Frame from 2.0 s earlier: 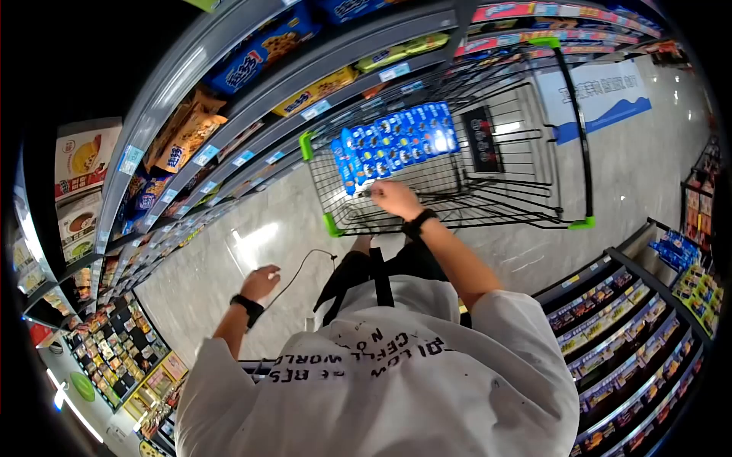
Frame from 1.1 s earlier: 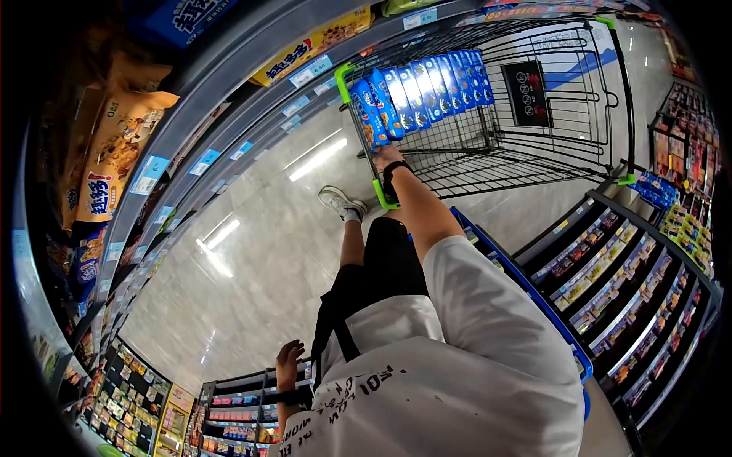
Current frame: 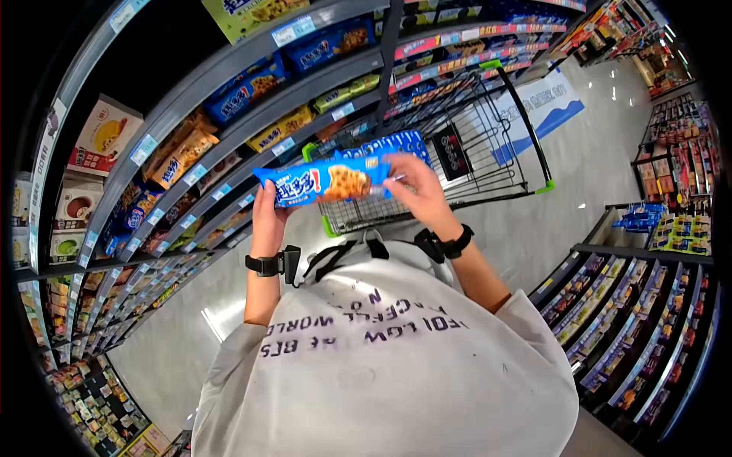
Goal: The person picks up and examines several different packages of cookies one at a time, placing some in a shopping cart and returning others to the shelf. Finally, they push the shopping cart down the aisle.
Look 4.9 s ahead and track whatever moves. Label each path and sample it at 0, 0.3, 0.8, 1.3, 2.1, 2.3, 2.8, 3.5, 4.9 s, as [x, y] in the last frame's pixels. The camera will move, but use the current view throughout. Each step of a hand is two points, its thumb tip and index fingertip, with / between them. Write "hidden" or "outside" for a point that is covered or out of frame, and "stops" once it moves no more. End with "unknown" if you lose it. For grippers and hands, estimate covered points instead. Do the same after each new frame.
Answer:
blue Chips Ahoy cookie pack: [324, 182] [344, 178] [379, 187] [386, 197] [344, 206] [344, 196] [367, 186] [351, 174] [329, 181]
left hand: [268, 177]/[285, 171] [257, 186]/[263, 173] [300, 209]/[297, 213] [282, 219]/[288, 208] [287, 199]/[290, 208] [265, 192]/[273, 192] [295, 190]/[309, 185] [284, 188]/[295, 184] [249, 213]/[264, 204]
right hand: [389, 181]/[387, 159] [408, 163]/[407, 161] [457, 153]/[451, 149] [475, 177]/[468, 172] [408, 174]/[406, 179] [419, 168]/[415, 172] [443, 168]/[430, 166] [424, 160]/[406, 153] [415, 165]/[400, 152]

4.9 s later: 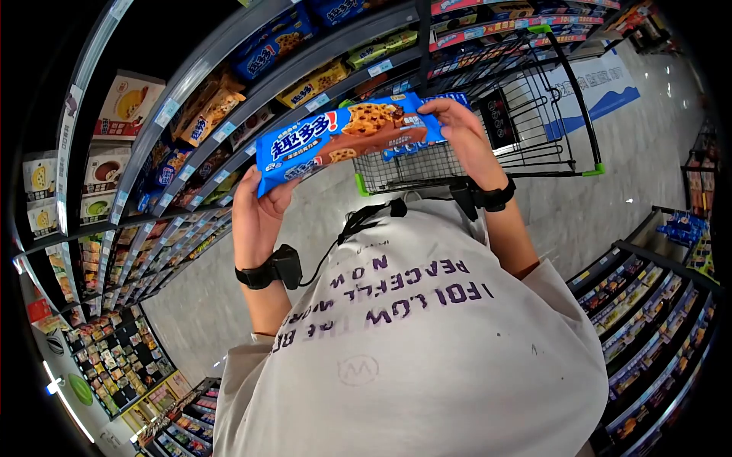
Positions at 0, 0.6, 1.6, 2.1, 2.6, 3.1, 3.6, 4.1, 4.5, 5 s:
blue Chips Ahoy cookie pack: [343, 136] [356, 143] [286, 179] [231, 186] [221, 204] [198, 203] [193, 208] [216, 193] [238, 167] [267, 61]
left hand: [254, 168]/[272, 159] [273, 171]/[293, 162] [230, 203]/[228, 205] [201, 195]/[206, 196] [176, 212]/[182, 212] [172, 210]/[176, 211] [172, 224]/[176, 210] [190, 212]/[195, 214] [210, 183]/[214, 185] [236, 86]/[240, 86]
right hand: [439, 122]/[423, 107] [440, 110]/[437, 113] [360, 141]/[357, 137] [258, 172]/[264, 167] [276, 163]/[276, 165] [231, 192]/[217, 183] [212, 183]/[202, 177] [244, 158]/[249, 161] [277, 138]/[282, 137] [300, 36]/[312, 31]

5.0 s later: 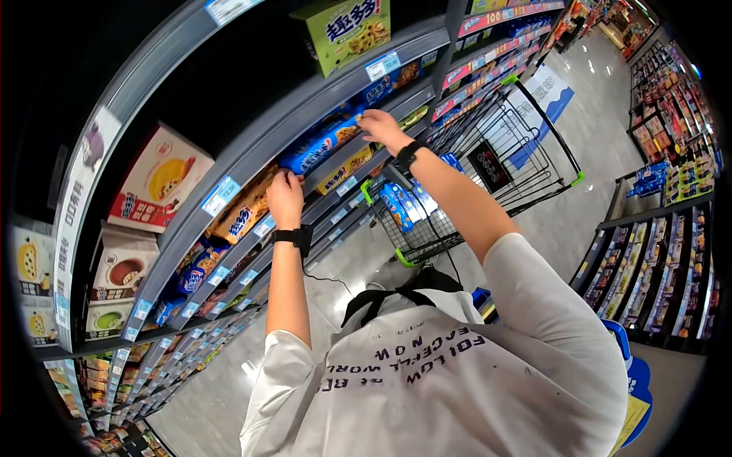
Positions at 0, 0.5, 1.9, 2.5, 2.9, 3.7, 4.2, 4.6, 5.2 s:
blue Chips Ahoy cookie pack: [396, 208] [396, 208] [396, 208] [399, 203] [400, 204] [399, 225] [420, 194] [500, 134] [559, 115]
left hand: [294, 169]/[293, 170] [309, 182]/[289, 176] [386, 264]/[384, 258] [383, 297]/[382, 292] [384, 295]/[384, 290] [336, 215]/[340, 203] [338, 199]/[345, 187] [437, 139]/[434, 133] [515, 120]/[505, 119]
right hand: [358, 117]/[360, 112] [385, 111]/[376, 107] [408, 229]/[410, 230] [401, 229]/[398, 224] [399, 219]/[403, 221] [456, 219]/[463, 191] [488, 169]/[484, 164] [520, 134]/[514, 128] [561, 120]/[556, 116]

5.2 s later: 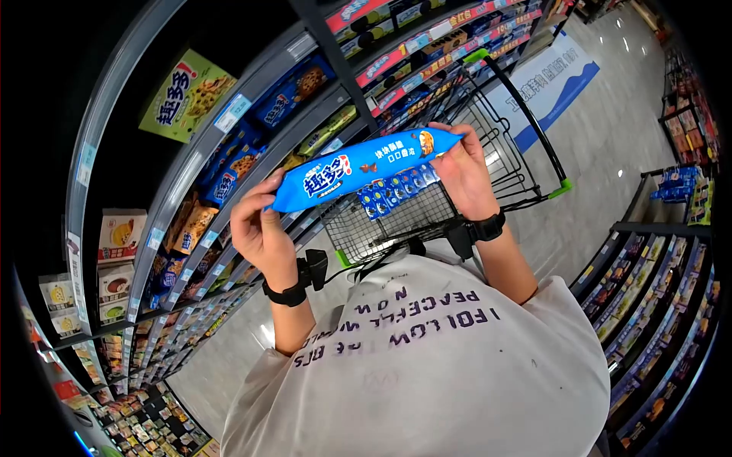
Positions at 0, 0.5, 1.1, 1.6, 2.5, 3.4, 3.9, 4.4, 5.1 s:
blue Chips Ahoy cookie pack: [364, 166] [387, 160] [376, 170] [373, 184] [380, 164] [366, 173] [350, 183] [353, 182] [372, 167]
left hand: [270, 199]/[268, 194] [295, 172]/[289, 165] [283, 171]/[287, 162] [295, 186]/[298, 187] [308, 187]/[309, 171] [286, 184]/[291, 184] [261, 201]/[261, 196] [272, 182]/[281, 183] [320, 180]/[302, 149]
right hand: [457, 137]/[451, 129] [481, 132]/[475, 128] [465, 153]/[465, 150] [446, 143]/[441, 142] [446, 147]/[443, 140] [441, 162]/[447, 161] [437, 167]/[443, 167] [429, 156]/[428, 161] [431, 150]/[430, 136]

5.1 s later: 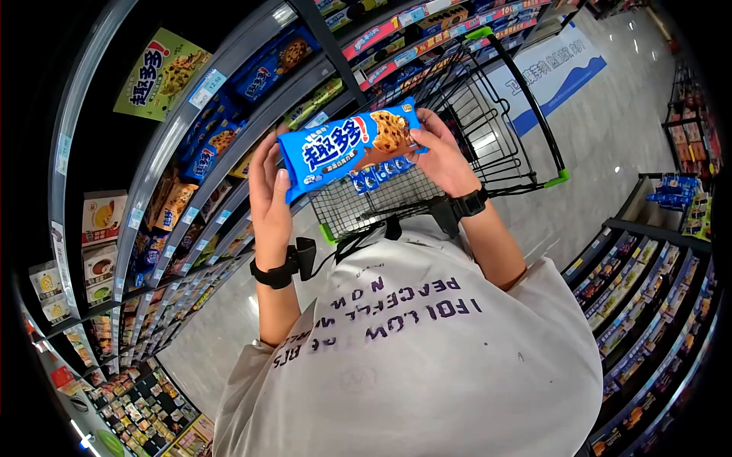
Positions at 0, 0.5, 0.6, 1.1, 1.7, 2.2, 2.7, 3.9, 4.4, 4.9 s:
blue Chips Ahoy cookie pack: [349, 145] [292, 120] [274, 100] [276, 75] stops
blue and yellow Oreo box: [360, 183] [360, 183] [360, 183] [360, 183] [360, 183] [360, 183] [351, 174] [348, 178] [347, 175] [332, 165]
blue and yellow Oreo box: [373, 178] [373, 178] [373, 178] [373, 178] [373, 178] [373, 178] [365, 119] [366, 133] [352, 113] [267, 94]
left hand: [286, 161]/[269, 126] [259, 150]/[248, 135] [244, 128]/[233, 114] [249, 94]/[246, 84] [289, 141]/[280, 126] [348, 201]/[347, 195] [356, 180]/[349, 178] [356, 172]/[359, 178] [350, 172]/[352, 176] [332, 180]/[330, 171]
right hand: [415, 129]/[415, 113] [331, 89]/[332, 75] [314, 67]/[314, 58] [304, 64]/[304, 41] [374, 137]/[371, 132] [405, 202]/[409, 203] [361, 183]/[363, 178] [361, 197]/[370, 182] [367, 179]/[377, 170] [383, 180]/[394, 156]

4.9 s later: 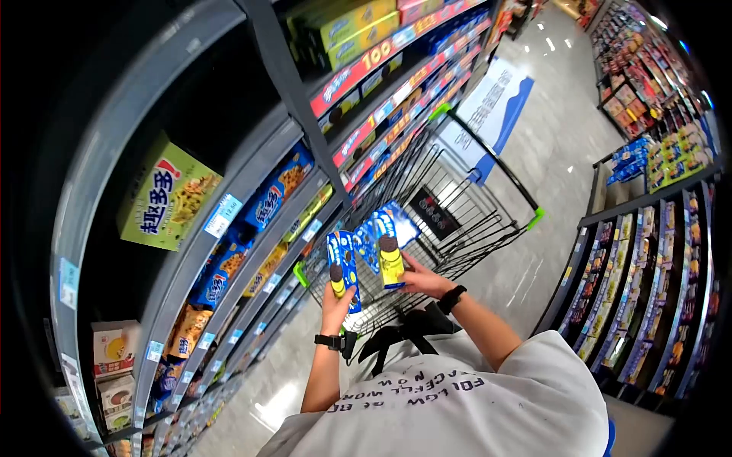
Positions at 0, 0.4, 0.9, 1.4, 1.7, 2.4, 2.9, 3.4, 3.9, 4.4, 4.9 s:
blue and yellow Oreo box: [342, 270] [371, 238] [408, 245] [508, 190] [532, 200] [477, 207] [440, 219] [487, 248] [500, 208] [487, 234] [424, 219]
blue and yellow Oreo box: [389, 249] [403, 230] [430, 219] [509, 165] [524, 173] [491, 157] [505, 160] [522, 162] [522, 175] [531, 181] [508, 163]
left hand: [353, 285]/[346, 277] [374, 262]/[360, 245] [429, 260]/[412, 239] [485, 163]/[460, 155] [499, 164]/[481, 163] [433, 206]/[433, 202] [379, 265]/[374, 239] [449, 336]/[389, 283] [491, 256]/[455, 235] [478, 291]/[438, 289] [415, 276]/[400, 265]
right hand: [400, 274]/[399, 249] [419, 282]/[420, 232] [450, 266]/[449, 210] [544, 192]/[515, 156] [559, 186]/[524, 162] [528, 158]/[515, 153] [545, 149]/[528, 130] [568, 149]/[538, 120] [562, 165]/[548, 131] [577, 174]/[563, 134] [555, 132]/[535, 130]

